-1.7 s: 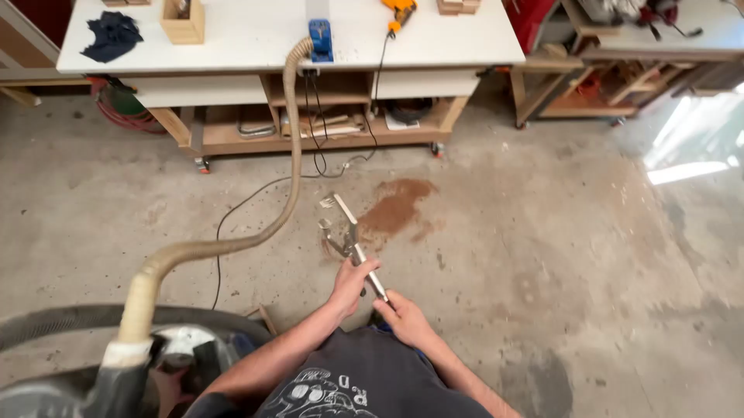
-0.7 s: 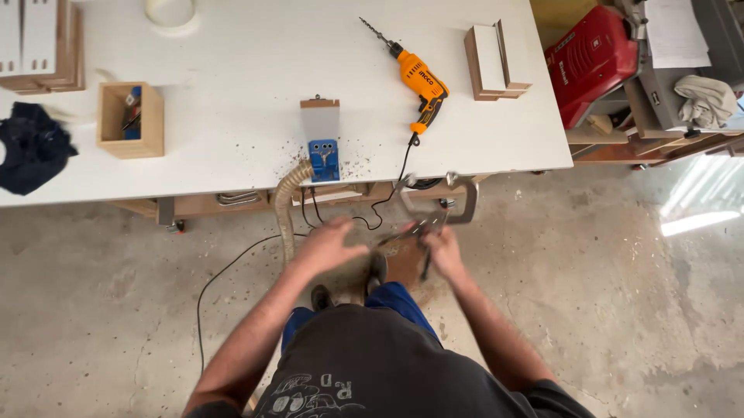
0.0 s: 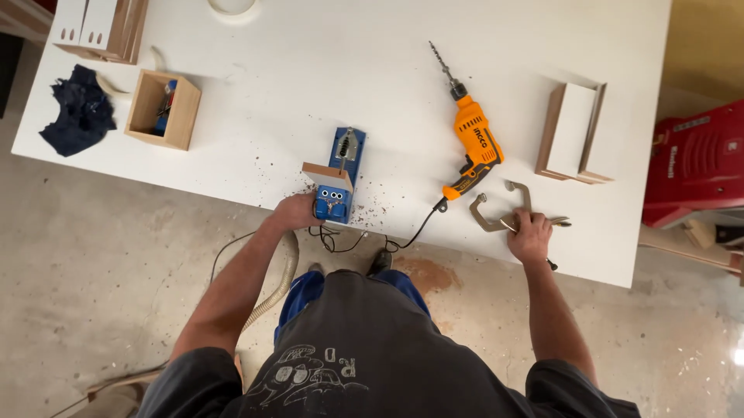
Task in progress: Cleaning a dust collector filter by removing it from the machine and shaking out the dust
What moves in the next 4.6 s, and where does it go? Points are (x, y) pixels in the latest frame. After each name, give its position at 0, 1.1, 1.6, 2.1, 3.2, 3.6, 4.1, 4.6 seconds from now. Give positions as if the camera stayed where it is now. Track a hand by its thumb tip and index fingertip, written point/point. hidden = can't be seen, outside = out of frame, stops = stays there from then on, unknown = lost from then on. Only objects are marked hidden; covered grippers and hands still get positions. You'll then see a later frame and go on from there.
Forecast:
blue pocket-hole jig: (337, 189) (323, 211) (341, 254) (354, 303) (427, 275) (437, 275) (386, 275) (319, 245)
white grooved board: (328, 176) (313, 192) (340, 251) (358, 311) (367, 399) (365, 405) (426, 273) (334, 217)
beige ribbed vacuum hose: (287, 267) (261, 285) (280, 297) (292, 327) (277, 349) (289, 360) (291, 349) (263, 318)
left hand: (326, 223)/(318, 204) (307, 244)/(300, 239) (316, 284)/(313, 271) (324, 351)/(318, 333) (328, 346)/(312, 313) (322, 349)/(307, 319) (320, 344)/(309, 325) (272, 306)/(266, 287)
right hand: (513, 231)/(517, 212) (304, 247)/(333, 210) (324, 291)/(353, 257) (342, 346)/(367, 302) (392, 343)/(399, 344) (393, 350)/(407, 350) (381, 327)/(411, 269) (312, 287)/(335, 237)

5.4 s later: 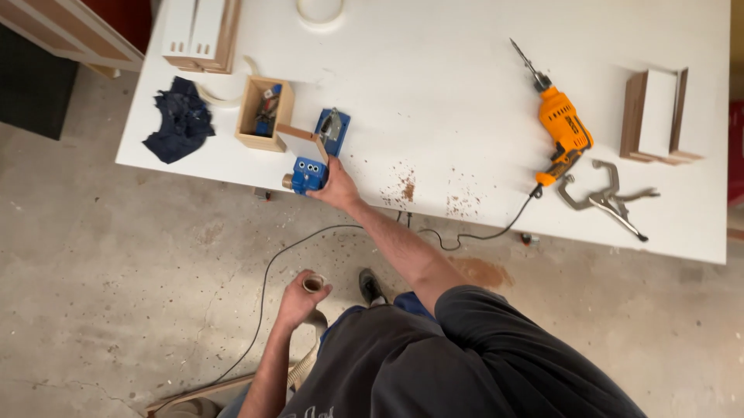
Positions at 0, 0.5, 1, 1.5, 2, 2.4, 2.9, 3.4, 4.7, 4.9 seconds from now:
blue pocket-hole jig: (316, 163) (396, 164) (448, 243) (463, 187) (432, 183) (426, 173) (423, 176) (416, 178) (424, 176) (424, 176)
white grooved board: (302, 143) (389, 147) (448, 231) (423, 277) (441, 173) (434, 157) (421, 162) (406, 164) (435, 161) (436, 160)
beige ribbed vacuum hose: (317, 325) (340, 290) (358, 295) (352, 294) (350, 292) (353, 291) (377, 267) (355, 281) (362, 243) (356, 247)
left hand: (330, 289)/(320, 279) (357, 267)/(348, 257) (397, 281)/(390, 269) (393, 286)/(384, 273) (387, 271)/(378, 256) (397, 266)/(386, 252) (415, 221)/(401, 205) (393, 222)/(380, 212) (410, 207)/(400, 193) (409, 206)/(401, 194)
right hand: (304, 195)/(325, 156) (370, 188)/(405, 169) (425, 261)/(462, 245) (451, 266)/(459, 242) (424, 223)/(442, 183) (420, 207)/(436, 174) (422, 210)/(436, 168) (592, 207)/(597, 192) (424, 212)/(439, 180) (421, 210)/(436, 179)

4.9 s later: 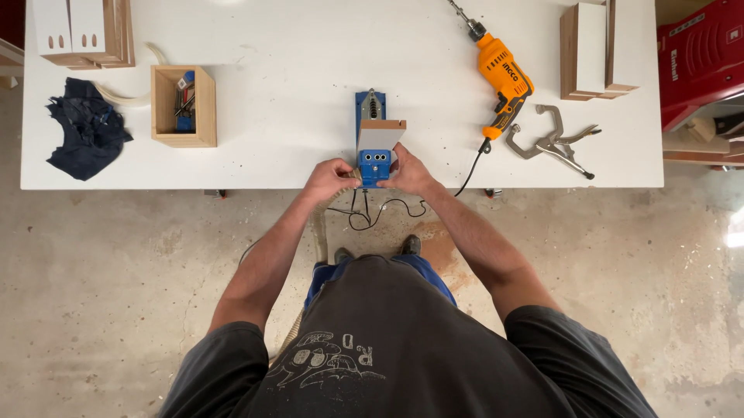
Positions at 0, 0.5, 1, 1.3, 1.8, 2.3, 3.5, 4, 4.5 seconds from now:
metal locking C-clamp: (550, 143) (550, 143) (550, 143) (550, 143) (565, 149) (414, 223) (406, 227) (361, 220) (333, 235)
beige ribbed vacuum hose: (320, 232) (352, 261) (479, 267) (365, 301) stops
left hand: (361, 186)/(352, 174) (363, 183)/(358, 173) (376, 185)/(363, 157) (374, 211)/(371, 198) (390, 229)/(390, 220) (399, 247)/(396, 244) (427, 232)/(427, 231) (388, 225)/(382, 212) (365, 231)/(353, 213)
right hand: (374, 187)/(385, 153) (373, 186)/(387, 146) (410, 173)/(417, 134) (560, 165)/(577, 130) (573, 162)/(580, 147) (425, 245)/(430, 242) (435, 270)/(446, 266) (424, 260)/(425, 256) (421, 236)/(413, 266)

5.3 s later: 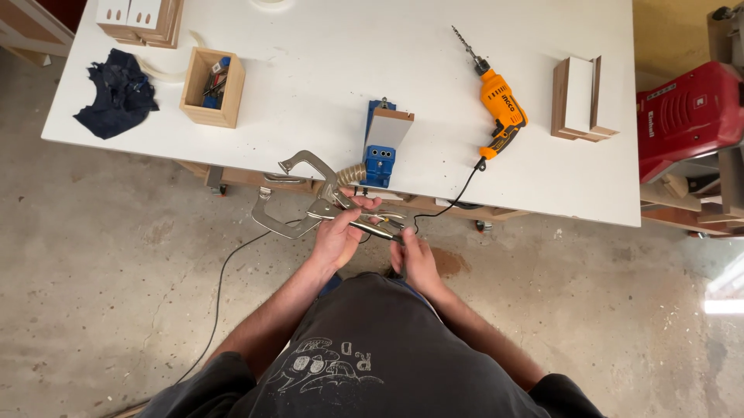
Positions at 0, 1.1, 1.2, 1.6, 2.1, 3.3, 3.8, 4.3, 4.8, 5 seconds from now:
metal locking C-clamp: (329, 209) (333, 204) (334, 203) (341, 206) (363, 228) (390, 223) stops
left hand: (360, 210)/(353, 192) (363, 207)/(354, 192) (364, 208)/(356, 193) (371, 210)/(362, 196) (389, 232)/(393, 230) (403, 232)/(393, 227) stops
right hand: (410, 225)/(399, 260) (398, 234)/(398, 236) (398, 236)/(397, 242) (413, 225)/(405, 251) (409, 247)/(410, 271) (414, 262)/(409, 266) stops

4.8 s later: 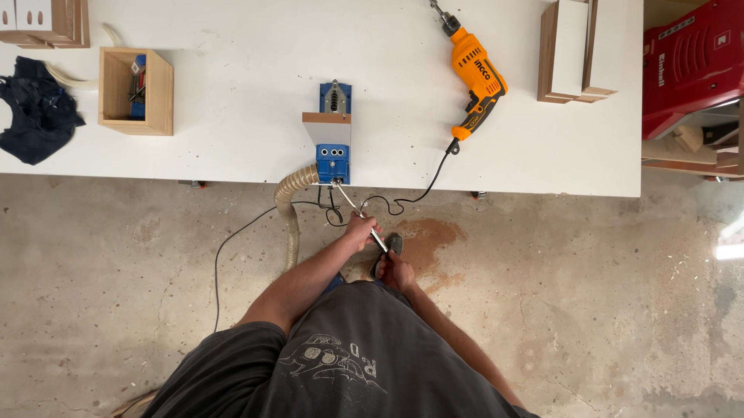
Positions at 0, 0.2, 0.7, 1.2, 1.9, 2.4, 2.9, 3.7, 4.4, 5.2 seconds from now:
metal locking C-clamp: (363, 216) (362, 217) (362, 216) (362, 216) (356, 215) (359, 210) (364, 200) (364, 197) stops
left hand: (375, 220)/(366, 215) (376, 220)/(366, 215) (374, 220)/(364, 214) (375, 219)/(368, 217) (374, 222)/(363, 218) (376, 217)/(366, 213) (387, 201)/(371, 199) (385, 191)/(362, 198) (385, 193)/(371, 197) (386, 189)/(371, 195)
right hand: (391, 249)/(382, 257) (393, 247)/(384, 261) (388, 247)/(382, 258) (387, 248)/(380, 251) (377, 236)/(375, 253) (390, 239)/(387, 241) (406, 217)/(402, 223) (388, 217)/(386, 199) (386, 213)/(384, 198) (381, 206)/(384, 198)

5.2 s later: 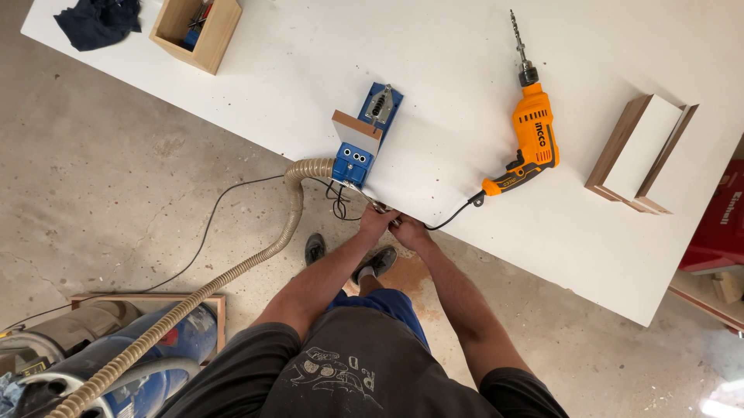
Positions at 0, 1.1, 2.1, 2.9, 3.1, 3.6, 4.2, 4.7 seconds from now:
white grooved board: (357, 131) (357, 131) (352, 140) (361, 153) (362, 151) (363, 146) (366, 128) (366, 128)
left hand: (399, 211)/(383, 209) (308, 226)/(307, 217) (346, 146)/(351, 132) (344, 148)/(342, 128) (351, 138)/(349, 133) (345, 147)/(345, 135) (319, 184)/(330, 191) (268, 274)/(300, 260)
right hand: (388, 224)/(395, 217) (394, 249)/(404, 240) (367, 121)/(381, 87) (385, 136)/(398, 118) (386, 147)/(383, 146) (391, 153)/(387, 154) (375, 204)/(371, 220) (333, 360)/(303, 331)

